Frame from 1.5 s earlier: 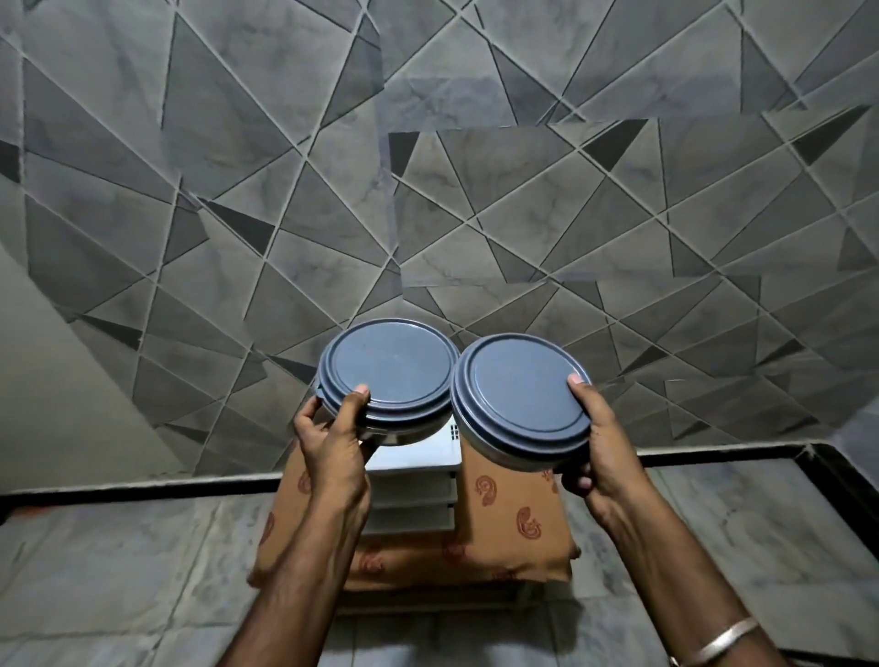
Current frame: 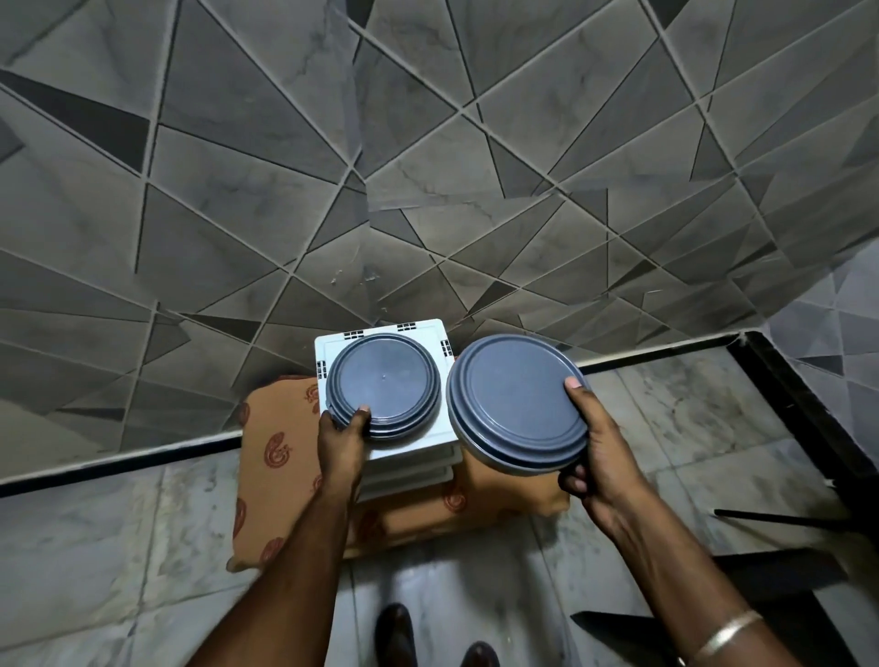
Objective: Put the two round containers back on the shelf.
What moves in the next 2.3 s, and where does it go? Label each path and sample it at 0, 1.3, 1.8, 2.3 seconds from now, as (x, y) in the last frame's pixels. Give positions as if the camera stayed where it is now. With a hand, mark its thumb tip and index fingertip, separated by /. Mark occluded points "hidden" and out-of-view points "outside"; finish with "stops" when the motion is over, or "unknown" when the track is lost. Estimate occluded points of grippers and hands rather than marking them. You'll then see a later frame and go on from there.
round steel container with grey lid: (518, 402) (403, 508) (391, 480) (389, 469)
left hand: (369, 407)/(356, 409) (368, 518)/(376, 514) (364, 475)/(359, 473) (358, 476)/(345, 463)
right hand: (565, 382)/(542, 401) (472, 499)/(452, 499) (440, 469)/(430, 462) (438, 450)/(447, 438)

